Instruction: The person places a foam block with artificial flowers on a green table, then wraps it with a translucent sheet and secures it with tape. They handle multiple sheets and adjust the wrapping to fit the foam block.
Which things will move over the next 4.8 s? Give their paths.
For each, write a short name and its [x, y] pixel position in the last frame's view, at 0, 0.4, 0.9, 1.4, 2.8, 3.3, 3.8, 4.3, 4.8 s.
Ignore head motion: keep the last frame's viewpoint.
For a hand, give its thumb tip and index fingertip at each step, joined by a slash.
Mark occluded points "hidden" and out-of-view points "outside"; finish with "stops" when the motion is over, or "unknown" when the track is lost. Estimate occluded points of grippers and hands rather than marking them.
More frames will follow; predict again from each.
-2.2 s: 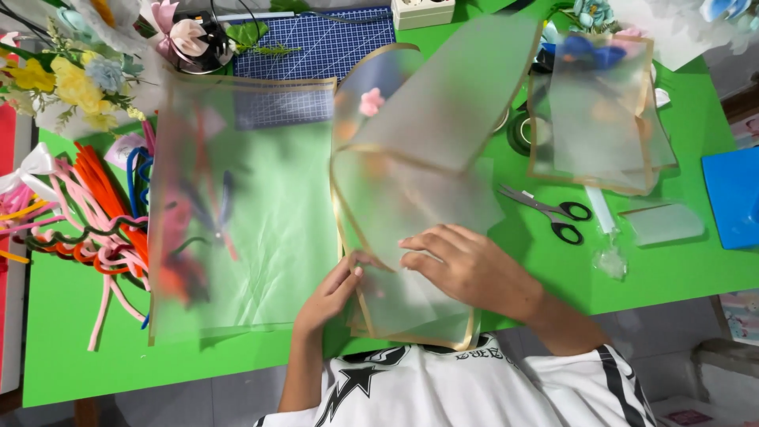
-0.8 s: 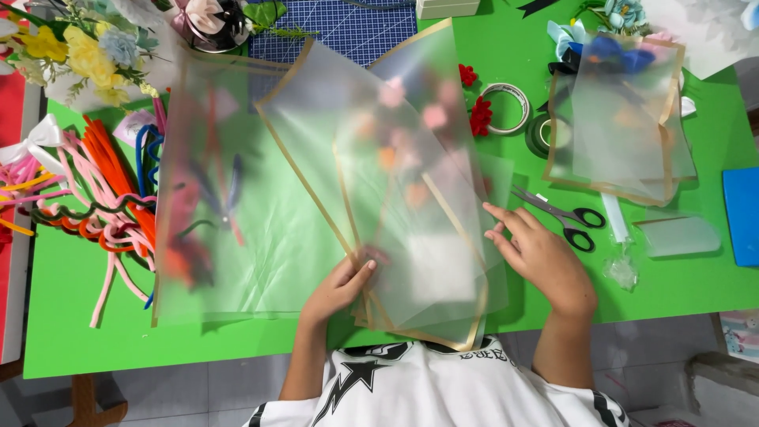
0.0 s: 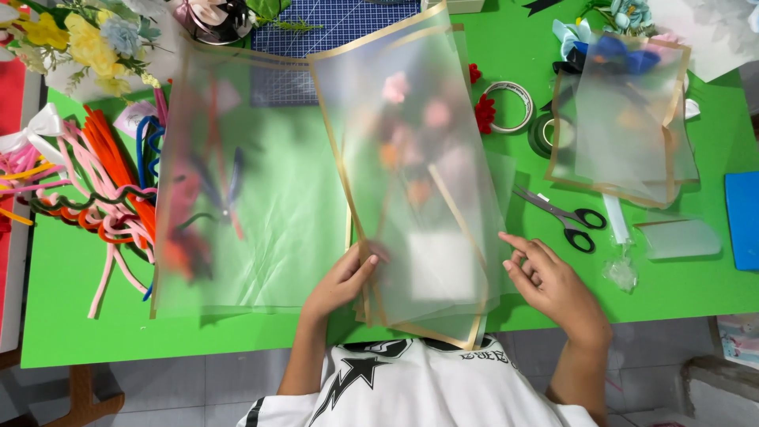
large translucent gold-edged sheet: [409, 172] [420, 168] [417, 166] [418, 164] [229, 140] [260, 179] [278, 167] stops
medium translucent gold-edged sheet: [427, 255] [427, 255] [427, 255] [427, 255] [427, 255] [427, 255] [427, 240] [440, 227] [442, 232]
left hand: [374, 259]/[387, 257] [377, 258]/[390, 257] [381, 257]/[391, 256] [382, 258]/[391, 257] [383, 275]/[396, 269] [394, 281]/[401, 269] [383, 276]/[393, 267] [382, 272]/[392, 257] [380, 273]/[389, 259]
right hand: [512, 267]/[505, 237] [502, 218]/[511, 172] [490, 180]/[492, 130] [488, 172]/[492, 125] [274, 108]/[255, 71] [316, 190]/[308, 175] [445, 160]/[431, 131] [486, 249]/[515, 188] [524, 241]/[546, 194]

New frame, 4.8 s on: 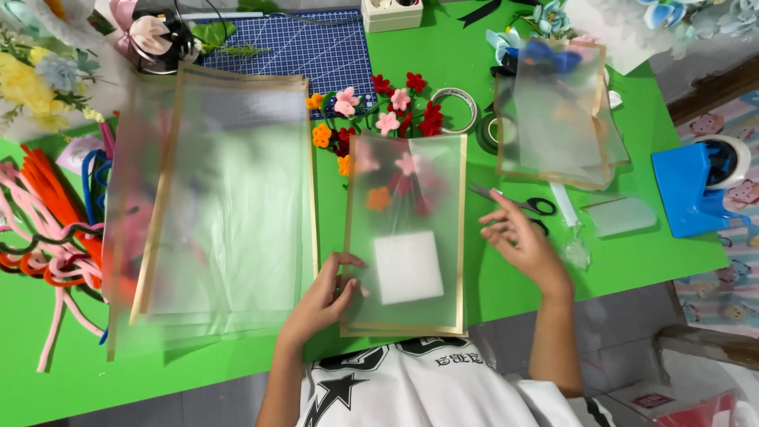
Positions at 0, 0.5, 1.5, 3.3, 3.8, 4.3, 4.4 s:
medium translucent gold-edged sheet: [406, 235] [391, 231] [235, 213] [238, 222] stops
small translucent gold-edged sheet: [560, 109] [564, 110] [563, 82] [205, 212] stops
squarish translucent gold-edged sheet: hidden [550, 131] [550, 131] [643, 77] [601, 70] [560, 64] [532, 58]
long translucent gold-edged sheet: hidden hidden hidden [654, 105] [620, 100] [586, 95] [561, 93]
left hand: [350, 283]/[358, 268] [339, 283]/[348, 272] [212, 239]/[197, 210] [177, 239]/[136, 203] [199, 251]/[176, 218] [246, 244]/[235, 214] [276, 254]/[270, 226]
right hand: [483, 234]/[497, 189] [594, 132]/[590, 125] [561, 123]/[549, 104] [710, 90]/[703, 75] unknown

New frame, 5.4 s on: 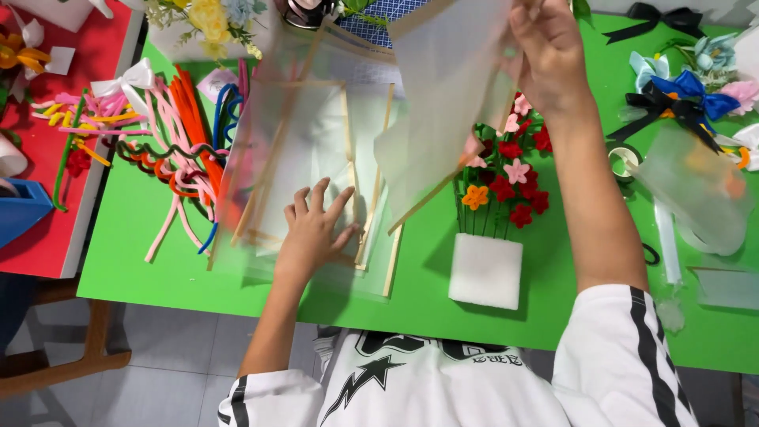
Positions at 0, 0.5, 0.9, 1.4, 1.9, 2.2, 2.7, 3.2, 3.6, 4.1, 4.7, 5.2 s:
squarish translucent gold-edged sheet: [451, 95] [383, 103] [326, 110] [319, 177] [332, 78] [330, 146] stops
long translucent gold-edged sheet: [439, 142] [278, 166] [111, 191] [126, 193] [125, 195] [150, 190] [180, 167] [211, 152] [165, 173] [338, 177] [499, 245] [502, 264]
translucent sheet offcut: [697, 190] [697, 190] [697, 190] [697, 190] [697, 190] [697, 190] [697, 190] [656, 150] [340, 145] hidden hidden hidden
left hand: [354, 225]/[347, 191] [313, 219]/[321, 195] [217, 258]/[215, 224] [216, 262]/[214, 230] [217, 268]/[214, 235] [236, 261]/[234, 228] [255, 243]/[258, 210] [279, 237]/[287, 206] [257, 262]/[263, 231] [357, 258]/[384, 235] [438, 315]/[464, 304] [454, 297]/[461, 274]

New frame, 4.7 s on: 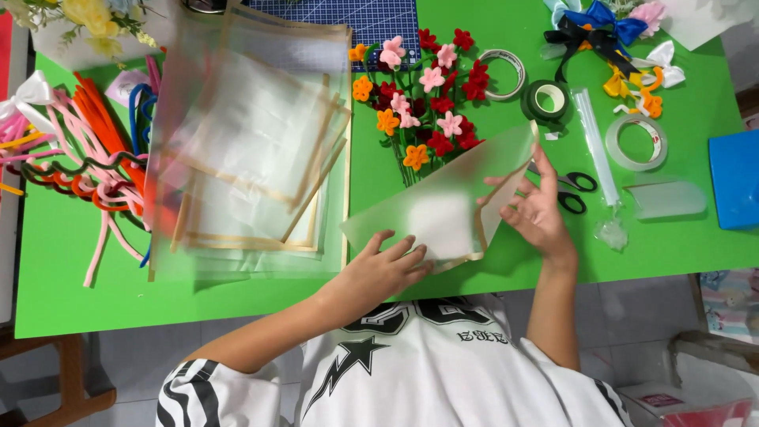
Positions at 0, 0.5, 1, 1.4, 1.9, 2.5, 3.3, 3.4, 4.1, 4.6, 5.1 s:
long translucent gold-edged sheet: [448, 204] [453, 221] [436, 227] [438, 240] [437, 245] [437, 246] [437, 240] [438, 239] stops
left hand: [404, 285]/[425, 268] [412, 263]/[417, 239] [443, 247]/[443, 199] [445, 266]/[445, 216] [444, 271]/[444, 222] [424, 248]/[422, 206] [419, 237]/[416, 198] [420, 235]/[416, 196] [427, 250]/[426, 206] [416, 254]/[416, 214] [370, 243]/[377, 225]
right hand: [507, 216]/[536, 147] [567, 219]/[571, 185] [443, 225]/[447, 182] [447, 250]/[459, 204] [446, 257]/[460, 209] [444, 258]/[460, 209] [453, 248]/[459, 201] [454, 245]/[459, 198] [464, 242]/[462, 195] [492, 250]/[484, 215] [509, 213]/[500, 178]

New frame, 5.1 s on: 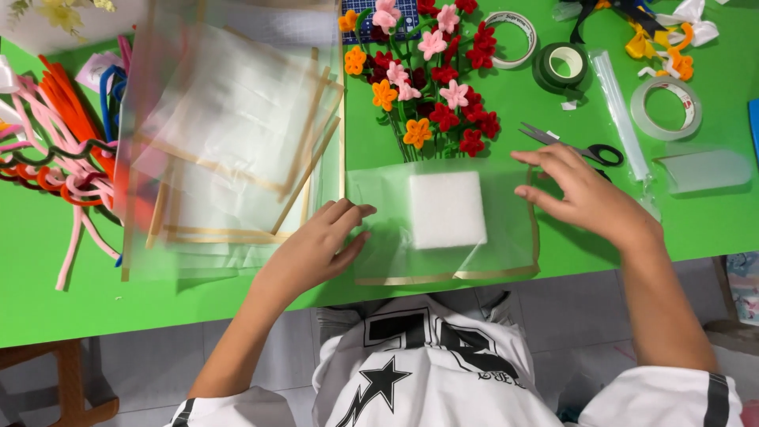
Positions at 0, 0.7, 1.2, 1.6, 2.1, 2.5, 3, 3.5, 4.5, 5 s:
white foam block with artificial flowers: [447, 192] [447, 192] [447, 192] [447, 192] [447, 192] [466, 175] [510, 142] [450, 165] [440, 150] [440, 149]
long translucent gold-edged sheet: [442, 222] [444, 226] [446, 242] [404, 274] [440, 320] [427, 299] [438, 213] [441, 194] [440, 190] [441, 185]
left hand: [366, 235]/[373, 214] [397, 190]/[403, 155] [390, 200]/[405, 178] [361, 253]/[389, 264] [371, 370]/[376, 370] [382, 308]/[379, 314] [386, 187]/[396, 185] [396, 210]/[401, 173] [370, 193]/[381, 166] [337, 166]/[358, 155]
right hand: [523, 196]/[511, 158] [502, 171]/[484, 155] [499, 179]/[479, 176] [479, 254]/[449, 178] [456, 268]/[423, 193] [497, 248]/[474, 154] [525, 224]/[531, 114] [470, 226]/[446, 146] [460, 215]/[438, 152] [460, 213]/[436, 151]

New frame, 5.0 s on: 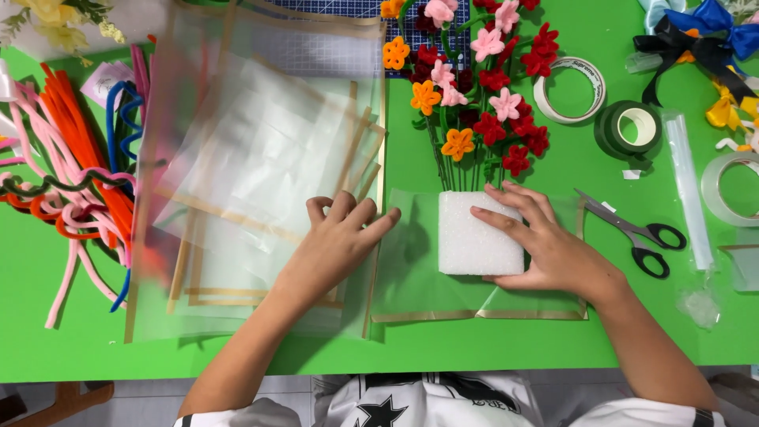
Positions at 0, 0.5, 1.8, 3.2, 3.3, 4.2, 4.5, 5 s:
long translucent gold-edged sheet: [477, 256] [504, 262] [504, 260] [503, 264] [503, 264] [510, 263] [503, 264] [485, 263]
left hand: [362, 222]/[387, 216] [458, 215]/[460, 219] [468, 275]/[476, 218] [451, 243]/[475, 216] [457, 247]/[474, 215] [471, 265]/[477, 219] stops
right hand: [493, 284]/[475, 216] [490, 289]/[485, 214] [490, 285]/[498, 217] [475, 318]/[456, 307] [473, 319]/[457, 307] [578, 253]/[595, 192] [548, 245]/[552, 180] [501, 250]/[492, 183]

